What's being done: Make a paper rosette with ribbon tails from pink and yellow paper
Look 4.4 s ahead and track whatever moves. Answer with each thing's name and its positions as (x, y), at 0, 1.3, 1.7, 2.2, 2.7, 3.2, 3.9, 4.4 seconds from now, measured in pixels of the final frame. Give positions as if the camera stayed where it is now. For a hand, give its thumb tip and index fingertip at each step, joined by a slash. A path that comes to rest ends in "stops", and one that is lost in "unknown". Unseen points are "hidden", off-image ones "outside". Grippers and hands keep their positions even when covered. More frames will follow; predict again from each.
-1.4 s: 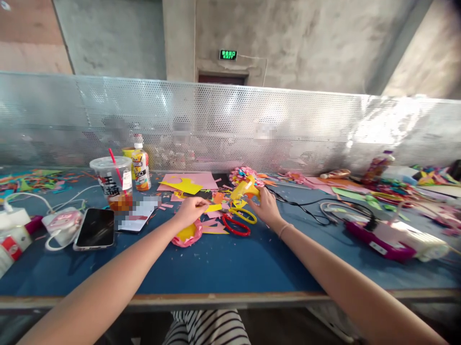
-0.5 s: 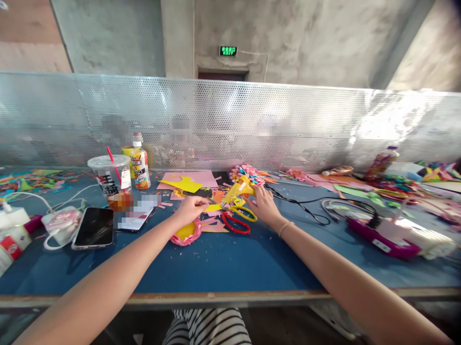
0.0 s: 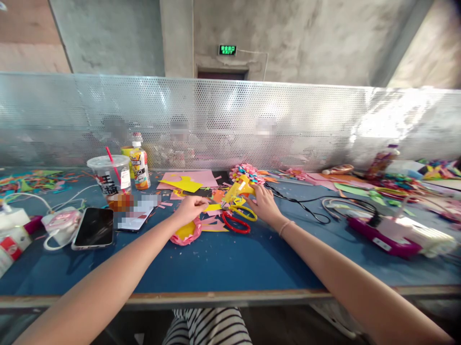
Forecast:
yellow hot glue gun: (238, 189) (244, 192) (236, 194) (250, 200) stops
yellow paper ribbon strip: (212, 207) (214, 201) (205, 191) (211, 197) (209, 197) (215, 192) (209, 197) (206, 201)
pink and yellow paper rosette: (185, 231) (185, 231) (185, 231) (185, 231) (183, 229) (187, 230) (184, 220) (181, 214)
left hand: (208, 206)/(210, 207) (208, 201)/(207, 202) (202, 193)/(201, 194) (200, 204)/(199, 200) (182, 220)/(186, 215) (189, 215)/(192, 215) (191, 204)/(191, 199) (190, 204)/(190, 195)
right hand: (245, 197)/(249, 186) (248, 196)/(254, 192) (235, 196)/(235, 196) (208, 198)/(210, 202) (209, 199)/(212, 203) (216, 197)/(216, 197) (211, 202)/(212, 200) (210, 207)/(210, 205)

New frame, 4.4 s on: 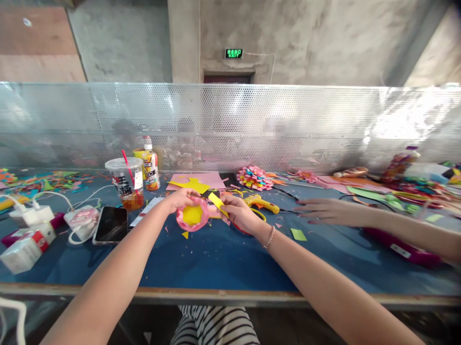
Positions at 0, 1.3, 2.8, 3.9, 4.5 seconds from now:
yellow paper ribbon strip: (217, 202) (215, 203) (220, 209) (231, 180) (233, 187)
pink and yellow paper rosette: (192, 215) (194, 201) (195, 206) (212, 198) (216, 206)
left hand: (200, 205)/(200, 197) (196, 190)/(195, 184) (201, 194)/(199, 190) (210, 192)/(204, 187) (215, 199)/(213, 192)
right hand: (220, 208)/(221, 206) (219, 212)/(210, 199) (231, 218)/(218, 207) (222, 197)/(222, 190) (220, 199)/(222, 198)

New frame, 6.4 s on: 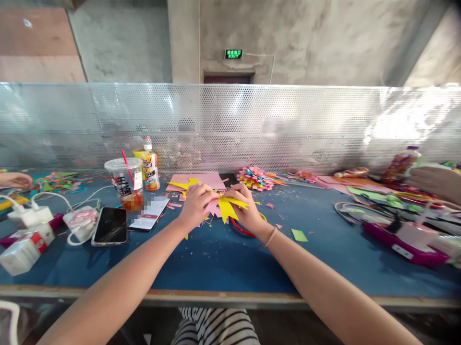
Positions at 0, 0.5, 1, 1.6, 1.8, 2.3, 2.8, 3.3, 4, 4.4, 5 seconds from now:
yellow paper ribbon strip: (236, 203) (234, 193) (231, 193) (234, 191) (235, 186) (240, 184) (236, 187) (228, 206) (217, 245) stops
pink and yellow paper rosette: (218, 197) (218, 198) (218, 201) (220, 204) (219, 205) (219, 202) (212, 194) (204, 199) (205, 220) (206, 224) (206, 224)
left hand: (214, 200)/(220, 197) (214, 197)/(215, 199) (212, 197)/(208, 203) (215, 198)/(211, 202) (216, 197)/(213, 197) (216, 203)/(214, 194) (206, 192)/(201, 185) (203, 191)/(202, 191) (209, 208)/(209, 205) (209, 212)/(211, 209) (193, 196)/(197, 185)
right hand: (230, 200)/(223, 197) (229, 198)/(222, 196) (224, 198)/(219, 198) (226, 197)/(224, 201) (225, 196)/(223, 200) (228, 192)/(230, 197) (225, 198)/(225, 195) (242, 185)/(236, 191) (222, 217)/(223, 212) (227, 218)/(231, 211) (230, 210)/(235, 206)

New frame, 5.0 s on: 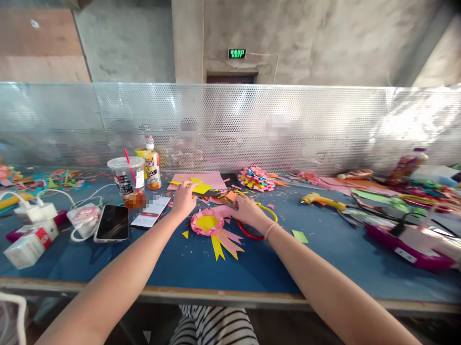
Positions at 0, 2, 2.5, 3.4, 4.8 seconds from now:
small pink paper sheet: hidden (235, 192) (222, 194) (219, 199) (219, 198)
left hand: (194, 196)/(198, 185) (206, 210)/(207, 210) (208, 204)/(208, 192) (208, 203)/(209, 202) (207, 201)/(208, 204)
right hand: (230, 210)/(235, 206) (244, 195)/(243, 195) (237, 196)/(231, 194) (234, 200)/(228, 200) (250, 211)/(250, 206)

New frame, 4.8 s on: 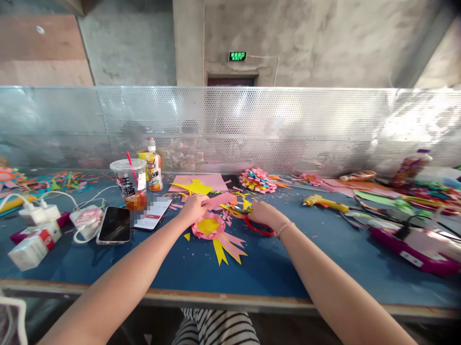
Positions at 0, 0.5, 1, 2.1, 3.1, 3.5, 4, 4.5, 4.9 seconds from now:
small pink paper sheet: (220, 200) (217, 192) (215, 197) (211, 193) (203, 184) (203, 184) (200, 182) stops
red-handled scissors: (254, 225) (256, 226) hidden (246, 217) (241, 205) (247, 217) (237, 208) stops
left hand: (208, 204)/(210, 206) (208, 198)/(208, 203) (208, 199)/(211, 199) (207, 197)/(204, 204) (205, 195)/(205, 195) (205, 195)/(205, 195) (206, 194)/(204, 195) stops

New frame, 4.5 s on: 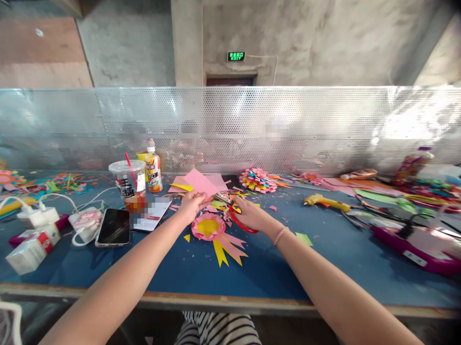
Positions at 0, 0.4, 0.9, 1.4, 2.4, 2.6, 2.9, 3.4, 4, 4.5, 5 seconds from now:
small pink paper sheet: (200, 184) (198, 183) (199, 183) (200, 183) (198, 183) (191, 180) (191, 180) (193, 181) (189, 179) (188, 179) (201, 181)
left hand: (208, 194)/(204, 194) (207, 194)/(200, 194) (207, 194)/(202, 194) (208, 195)/(202, 196) (206, 192)/(202, 194) (201, 188)/(197, 189) (201, 189)/(198, 189) (204, 190)/(201, 191) (200, 187)/(196, 190) (200, 188)/(196, 190) (206, 191)/(205, 191)

